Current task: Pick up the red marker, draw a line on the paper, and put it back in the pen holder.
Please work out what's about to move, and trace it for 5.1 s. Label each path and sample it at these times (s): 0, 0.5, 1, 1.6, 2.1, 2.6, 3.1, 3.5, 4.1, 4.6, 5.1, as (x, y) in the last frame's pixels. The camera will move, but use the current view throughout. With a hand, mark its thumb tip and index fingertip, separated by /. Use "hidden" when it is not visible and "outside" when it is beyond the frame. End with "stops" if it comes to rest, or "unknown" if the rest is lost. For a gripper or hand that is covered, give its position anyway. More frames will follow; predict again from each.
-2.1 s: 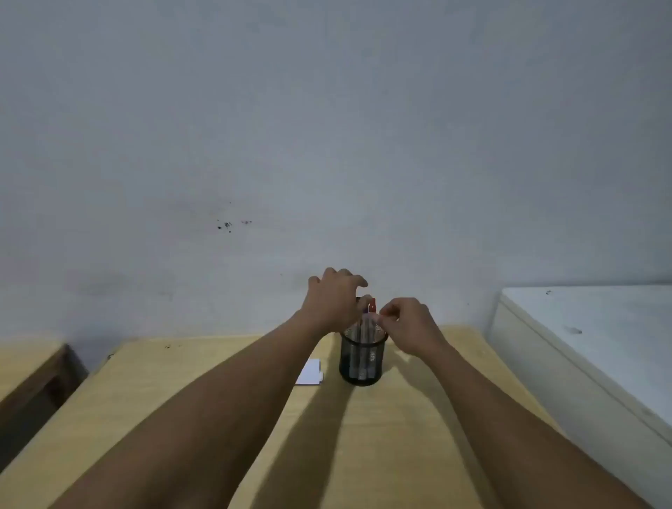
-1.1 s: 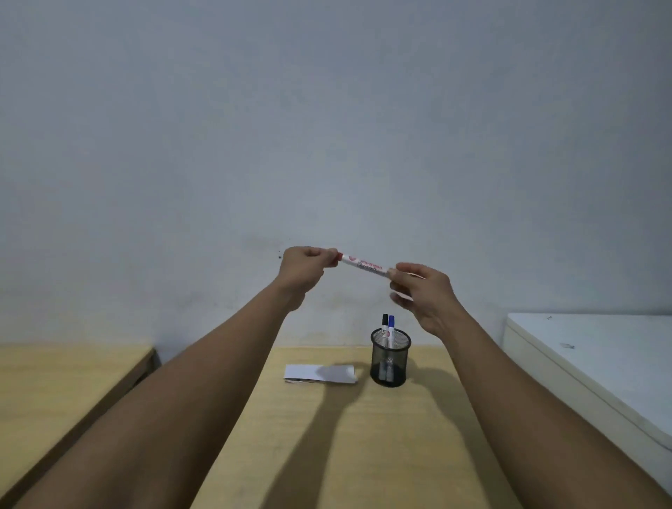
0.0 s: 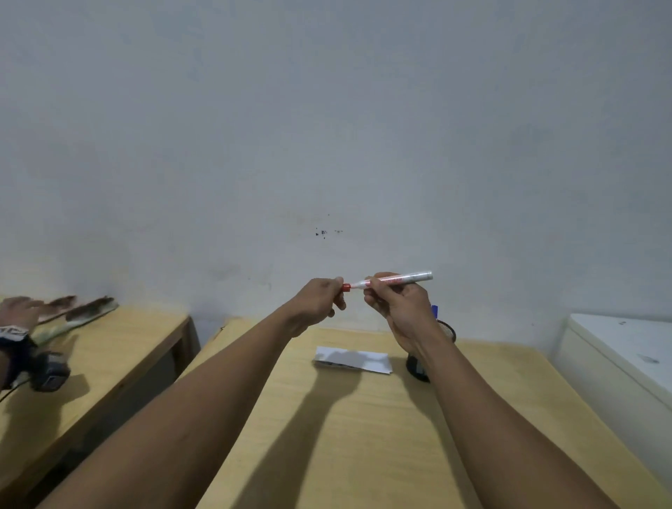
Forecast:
red marker: (394, 280) (364, 318) (354, 322) (353, 338) (352, 338) (351, 338) (352, 338) (352, 339) (360, 333) (390, 296) (458, 254)
red marker cap: (345, 288) (302, 339) (301, 342) (300, 347) (300, 347) (300, 347) (300, 347) (300, 347) (300, 347) (332, 292) (400, 253)
left hand: (339, 276)/(343, 302) (302, 341)/(305, 340) (306, 340)/(298, 325) (322, 376)/(315, 365) (333, 392)/(319, 353) (334, 393)/(318, 353) (335, 394)/(319, 353) (335, 394)/(318, 353) (304, 341)/(300, 326) (331, 286)/(333, 288) (399, 254)/(397, 248)
right hand: (370, 283)/(369, 280) (345, 323)/(347, 320) (334, 331)/(337, 327) (329, 338)/(328, 341) (324, 338)/(326, 343) (323, 337)/(326, 342) (324, 339)/(326, 345) (323, 341)/(325, 345) (332, 325)/(334, 329) (361, 287)/(360, 292) (417, 239)/(412, 255)

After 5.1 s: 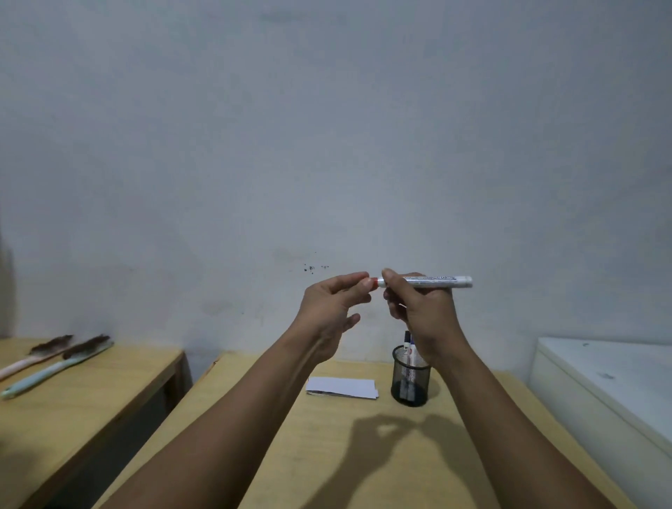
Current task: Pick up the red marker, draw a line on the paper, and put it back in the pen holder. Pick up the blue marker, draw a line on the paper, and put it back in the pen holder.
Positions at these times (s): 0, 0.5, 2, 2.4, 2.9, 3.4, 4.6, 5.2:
red marker: (422, 282) (417, 303) (416, 366) stops
blue marker: (413, 369) (413, 369) (415, 330) (405, 268) (380, 285) (364, 313) (336, 355) (337, 363)
red marker cap: (374, 282) hidden hidden (416, 338) stops
blue marker cap: (414, 337) (414, 337) (413, 308) (370, 268) (338, 286) (309, 332) (290, 378) (290, 378)
left hand: (372, 283)/(371, 279) (402, 276)/(402, 264) (414, 299)/(413, 305) (364, 264)/(367, 277) (326, 278)/(339, 290) (305, 318)/(305, 333) (315, 403)/(306, 402) (317, 407)/(313, 393)
right hand: (386, 270)/(382, 284) (412, 286)/(427, 281) (419, 323)/(423, 315) (412, 270)/(410, 268) (352, 284)/(357, 281) (340, 317)/(345, 312) (317, 367)/(320, 363) (317, 373)/(322, 370)

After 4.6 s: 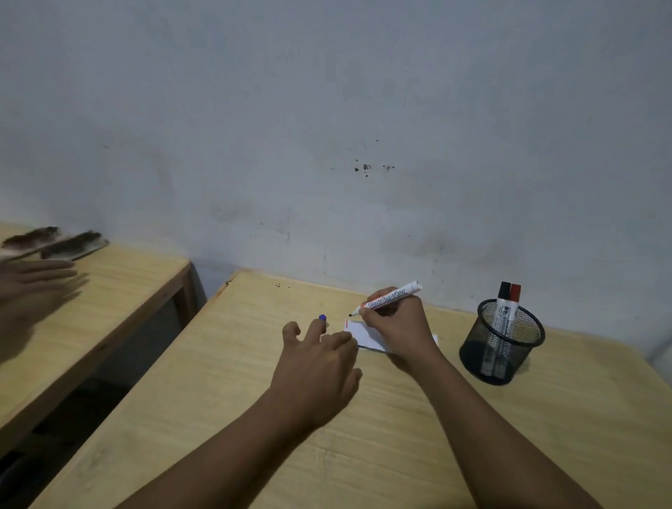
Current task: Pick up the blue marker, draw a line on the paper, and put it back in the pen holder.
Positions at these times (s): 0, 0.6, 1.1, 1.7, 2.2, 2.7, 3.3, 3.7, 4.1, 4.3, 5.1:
blue marker: (387, 299) (387, 308) (386, 308) (386, 307) (387, 308) (388, 308) (410, 299) (480, 274) (643, 241) outside (587, 298)
blue marker cap: (322, 319) (322, 319) (322, 319) (322, 319) (322, 319) (322, 319) (321, 322) (382, 277) (502, 246) (582, 234) (606, 250)
left hand: (357, 370)/(343, 362) (359, 373)/(353, 347) (361, 374)/(354, 344) (361, 374)/(353, 346) (361, 374)/(352, 349) (361, 374)/(352, 348) (329, 320)/(329, 311) (377, 274)/(382, 275) (503, 244)/(498, 244) (603, 234)/(572, 226) (604, 248)/(574, 231)
right hand: (360, 313)/(366, 309) (359, 318)/(365, 315) (358, 317)/(363, 315) (359, 316)/(363, 313) (358, 318)/(363, 317) (359, 318)/(362, 319) (379, 302)/(385, 299) (438, 276)/(441, 276) (563, 244)/(558, 242) (651, 219)/(621, 234) (598, 273)/(618, 257)

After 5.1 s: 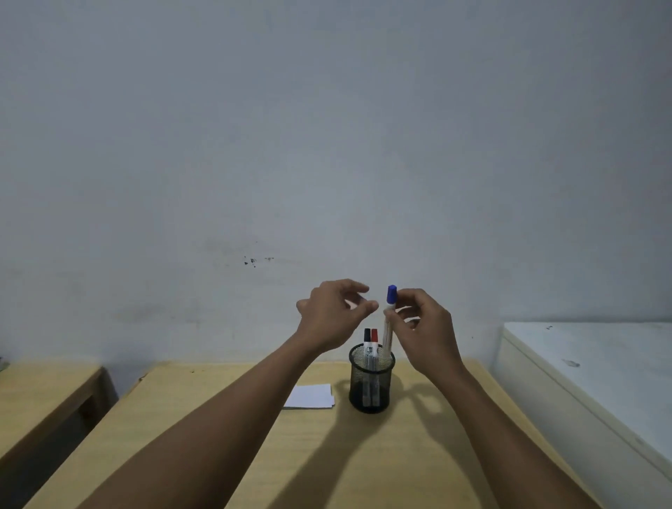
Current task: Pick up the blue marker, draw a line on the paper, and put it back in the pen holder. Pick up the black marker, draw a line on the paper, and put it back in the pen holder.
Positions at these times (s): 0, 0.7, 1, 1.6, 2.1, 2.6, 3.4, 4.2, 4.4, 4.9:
blue marker: (388, 327) (383, 360) (376, 366) stops
black marker: (366, 366) (367, 362) (360, 349) (368, 280) (320, 294) (287, 329) (290, 357) (289, 364) stops
blue marker cap: (392, 295) (383, 333) (370, 334) stops
black marker cap: (368, 335) (367, 335) (359, 321) (321, 289) (261, 295) (228, 333) (231, 388) stops
left hand: (379, 295)/(369, 287) (369, 336)/(364, 323) (362, 321)/(359, 308) (320, 278)/(320, 290) (261, 276)/(273, 293) (230, 315)/(234, 333) (238, 387)/(233, 376) (260, 430)/(258, 408) stops
right hand: (387, 310)/(392, 298) (377, 343)/(379, 320) (381, 330)/(385, 305) (351, 274)/(347, 276) (287, 288)/(287, 289) (260, 335)/(260, 327) (268, 374)/(273, 364) (268, 378)/(274, 371) stops

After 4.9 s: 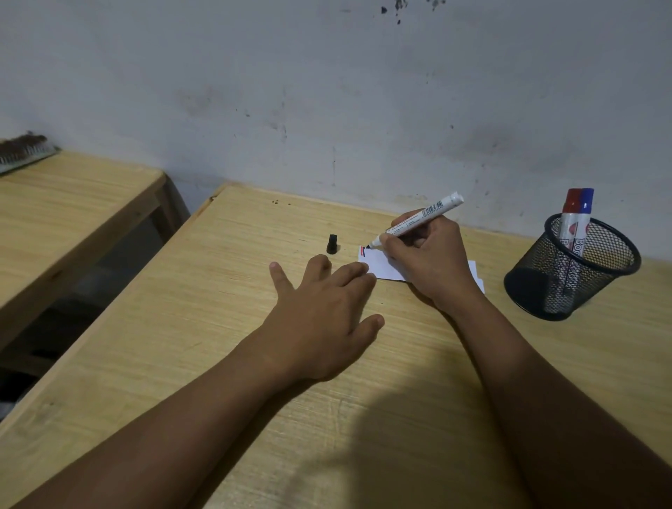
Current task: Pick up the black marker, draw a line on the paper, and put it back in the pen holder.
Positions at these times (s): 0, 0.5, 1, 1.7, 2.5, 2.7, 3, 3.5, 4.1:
black marker: (417, 219) (417, 219) (416, 222) (437, 219) (613, 163) outside hidden hidden outside
black marker cap: (332, 244) (332, 244) (332, 244) (332, 244) (426, 165) (589, 81) hidden hidden outside
left hand: (382, 313)/(373, 276) (383, 313)/(373, 278) (383, 312)/(374, 276) (385, 315)/(378, 272) (425, 151)/(421, 161) (593, 53)/(569, 87) unknown
right hand: (384, 234)/(392, 225) (383, 233)/(391, 224) (384, 240)/(389, 233) (396, 230)/(406, 223) (517, 175)/(539, 171) outside unknown

